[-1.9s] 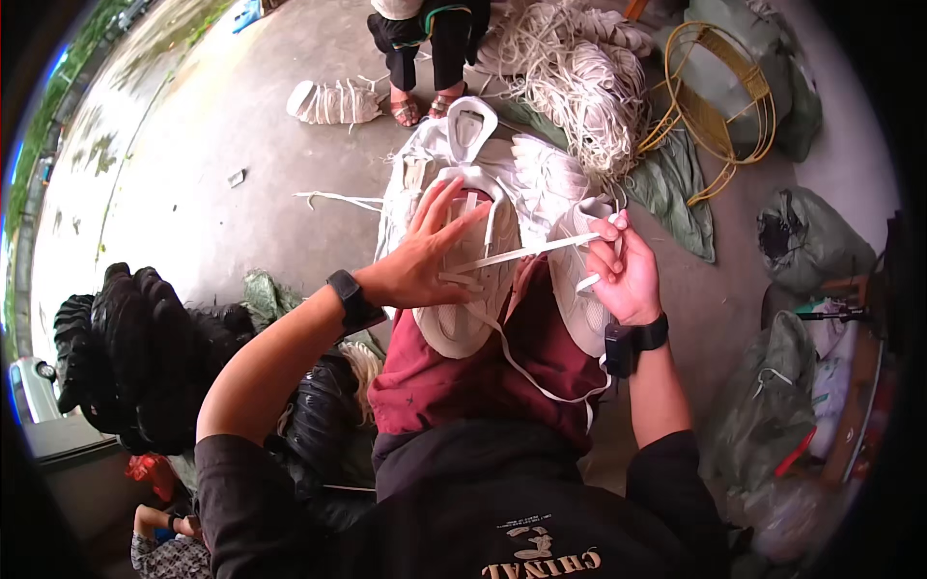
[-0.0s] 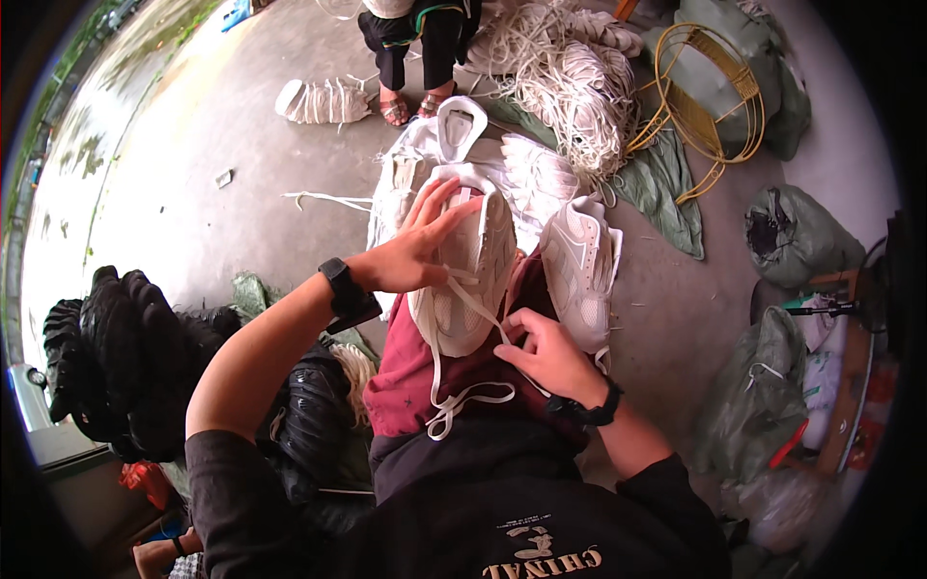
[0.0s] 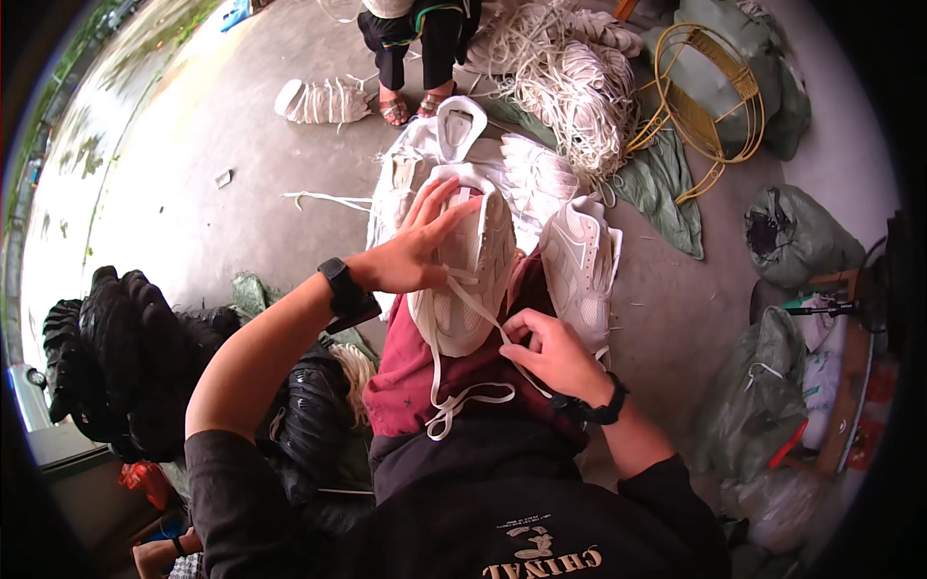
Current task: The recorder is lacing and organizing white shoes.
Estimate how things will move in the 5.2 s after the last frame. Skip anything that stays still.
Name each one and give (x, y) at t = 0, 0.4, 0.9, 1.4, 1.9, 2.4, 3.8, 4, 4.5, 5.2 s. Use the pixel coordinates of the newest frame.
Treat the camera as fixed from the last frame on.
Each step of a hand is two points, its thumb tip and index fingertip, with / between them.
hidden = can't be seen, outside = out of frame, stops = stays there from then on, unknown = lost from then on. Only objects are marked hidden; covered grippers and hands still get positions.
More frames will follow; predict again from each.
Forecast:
white sneaker: (466, 263) (462, 265) (455, 266) (460, 264) (482, 253) (514, 252) (528, 246) (528, 245) (499, 249) (499, 249)
flat white shoelace: (461, 289) (459, 289) (464, 282) (491, 265) (524, 261) (574, 283) (586, 293) (566, 293) (609, 223) hidden
left hand: (442, 278)/(485, 196) (448, 286)/(480, 194) (438, 274)/(475, 199) (452, 276)/(479, 196) (477, 270)/(503, 191) (503, 269)/(541, 192) (539, 272)/(554, 263) (541, 282)/(548, 275) (693, 204)/(664, 241) (839, 151)/(789, 184)
right hand: (509, 347)/(514, 332) (513, 339)/(515, 322) (568, 302)/(562, 294) (661, 241)/(654, 229) (710, 259)/(708, 256) (775, 319)/(776, 315) (818, 312)/(818, 309) (823, 294)/(822, 291) (665, 237)/(659, 227) (518, 262)/(525, 258)

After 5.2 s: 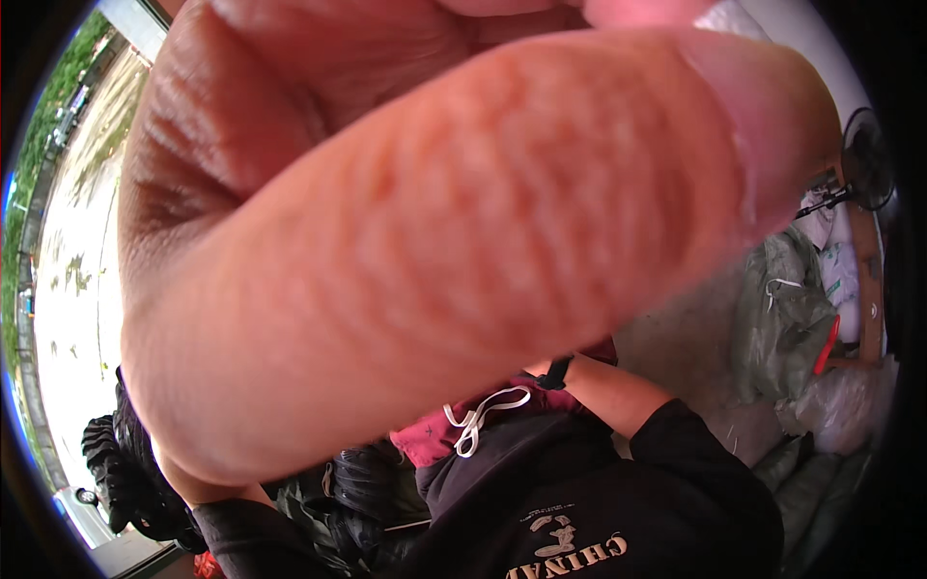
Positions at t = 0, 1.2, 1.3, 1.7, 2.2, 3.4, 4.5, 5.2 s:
left hand: (701, 103)/(654, 174) (450, 278)/(442, 290) (451, 285)/(440, 292) (447, 284)/(442, 289) (442, 277)/(444, 286) (457, 285)/(449, 297) stops
right hand: (465, 294)/(470, 288) (465, 298)/(473, 296) (468, 291)/(473, 292) (475, 294)/(477, 284) (470, 288)/(476, 257) (458, 315)/(490, 256) (480, 295)/(492, 256) (447, 323)/(486, 251)

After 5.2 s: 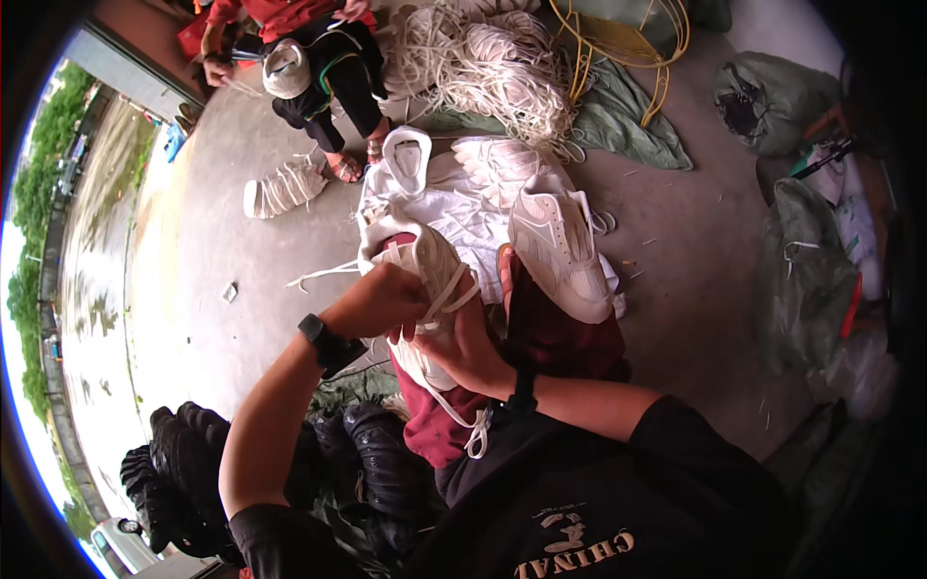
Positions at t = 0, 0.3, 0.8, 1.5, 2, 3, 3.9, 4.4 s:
flat white shoelace: (437, 307) (442, 307) (439, 306) (407, 318) (440, 307) (401, 304) (430, 319) (427, 321)
left hand: (429, 305)/(428, 313) (432, 303)/(434, 306) (404, 310)/(402, 311) (258, 337)/(243, 314) (436, 309)/(423, 300) (346, 320)/(333, 295) (425, 313)/(415, 299) (417, 317)/(408, 311)
right hand: (425, 334)/(455, 264) (430, 335)/(467, 272) (439, 325)/(467, 270) (449, 326)/(488, 268) (442, 330)/(450, 291) (452, 325)/(498, 259) (433, 332)/(480, 262) (432, 333)/(476, 263)

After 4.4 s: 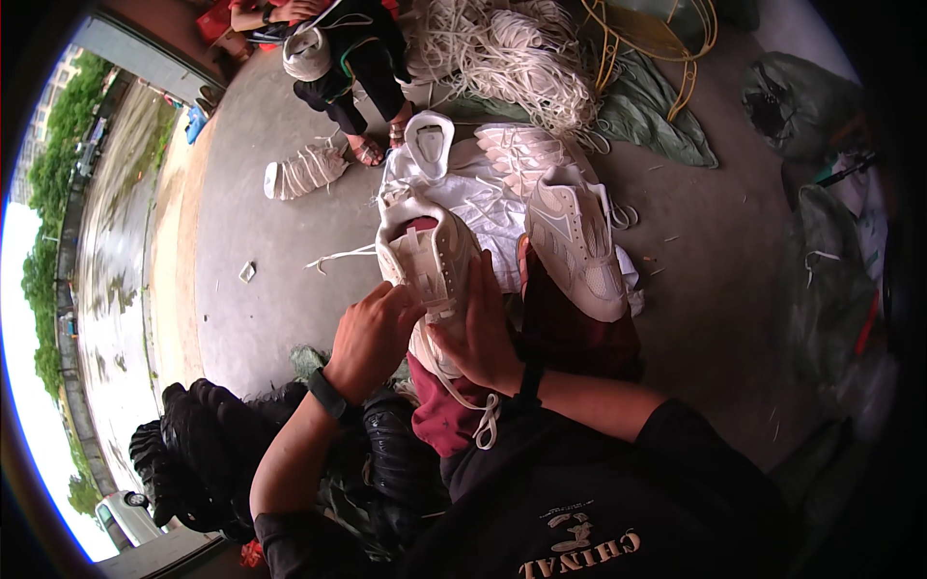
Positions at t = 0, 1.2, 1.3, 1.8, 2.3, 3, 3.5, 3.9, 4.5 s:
white sneaker: (432, 282) (426, 292) (426, 292) (426, 292) (426, 292) (426, 292) (426, 292) (426, 292) (399, 260)
flat white shoelace: (435, 313) (446, 309) (448, 310) (449, 301) (433, 305) (428, 304) (426, 308) (426, 300) (426, 300)
left hand: (423, 309)/(414, 302) (491, 416)/(501, 387) (490, 416)/(503, 398) (410, 351)/(404, 347) (196, 400)/(196, 370) (228, 355)/(233, 337) (289, 350)/(301, 343) (354, 345)/(327, 319) (430, 273)/(353, 243)
right hand: (438, 326)/(486, 257) (468, 325)/(467, 324) (466, 357)/(464, 359) (557, 330)/(553, 345) (696, 261)/(678, 285) (699, 274)/(672, 306) (519, 298)/(512, 309) (546, 297)/(544, 284) (587, 218)/(609, 182)

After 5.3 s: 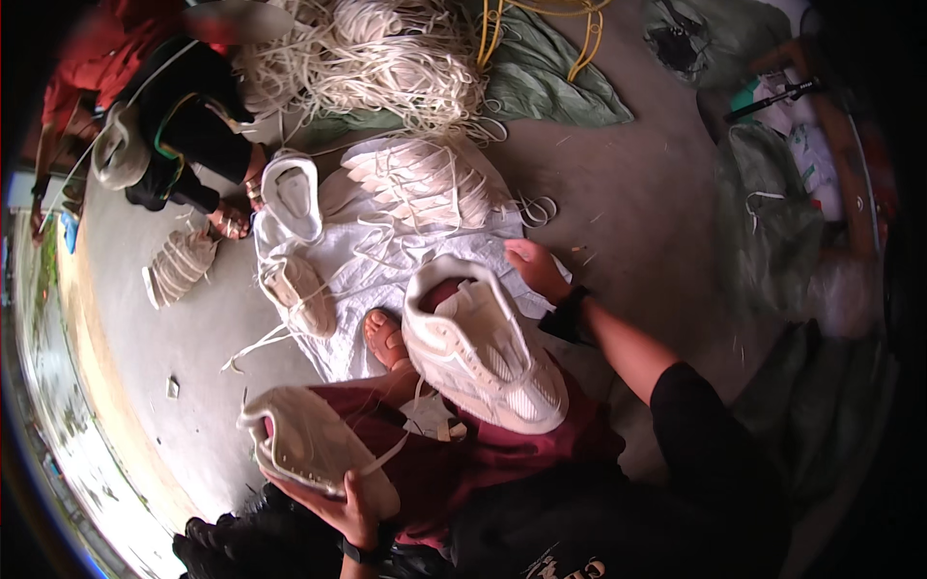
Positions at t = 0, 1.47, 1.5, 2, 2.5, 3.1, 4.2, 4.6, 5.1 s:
flat white shoelace: hidden (473, 162) (483, 160) (662, 229) (791, 544) outside outside outside (621, 555)
right hand: (510, 250)/(508, 240) (498, 185)/(494, 183) (499, 185)/(496, 181) (746, 285)/(736, 259) unknown

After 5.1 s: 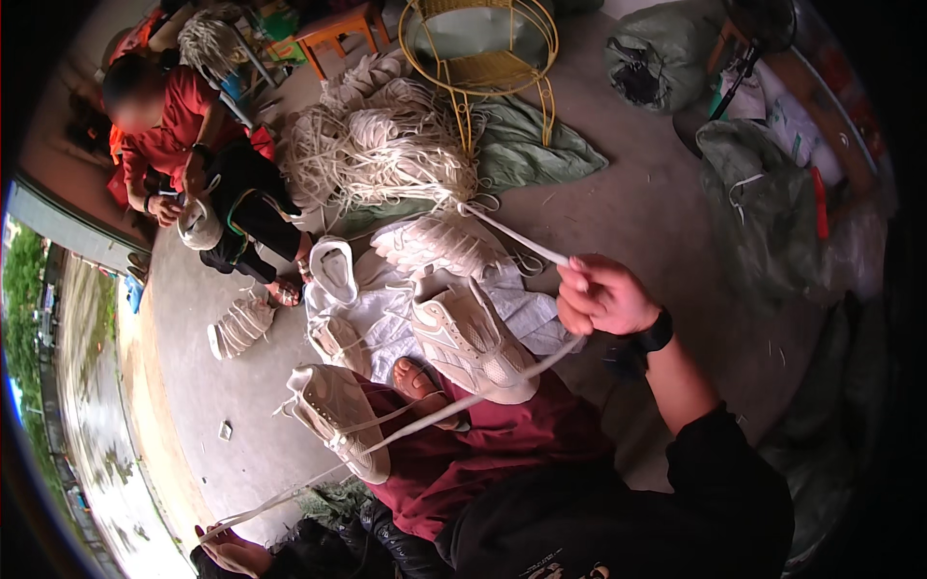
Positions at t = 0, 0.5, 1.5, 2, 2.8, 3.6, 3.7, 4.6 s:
flat white shoelace: (471, 401) (440, 353) (504, 448) (458, 453) (351, 482) (328, 513) (328, 517) (319, 534)
left hand: (215, 533)/(205, 520) (222, 530)/(214, 519) (225, 537)/(228, 529) (257, 467)/(266, 440) (417, 518)/(433, 499) (382, 524)/(362, 486) (380, 520)/(365, 486) (353, 509)/(368, 507)
right hand: (588, 257)/(592, 286) (595, 227)/(592, 245) (699, 284)/(698, 280) (619, 267)/(610, 277) (423, 437)/(420, 448) (380, 462)/(378, 465) (375, 477)/(378, 477) (356, 501)/(356, 498)

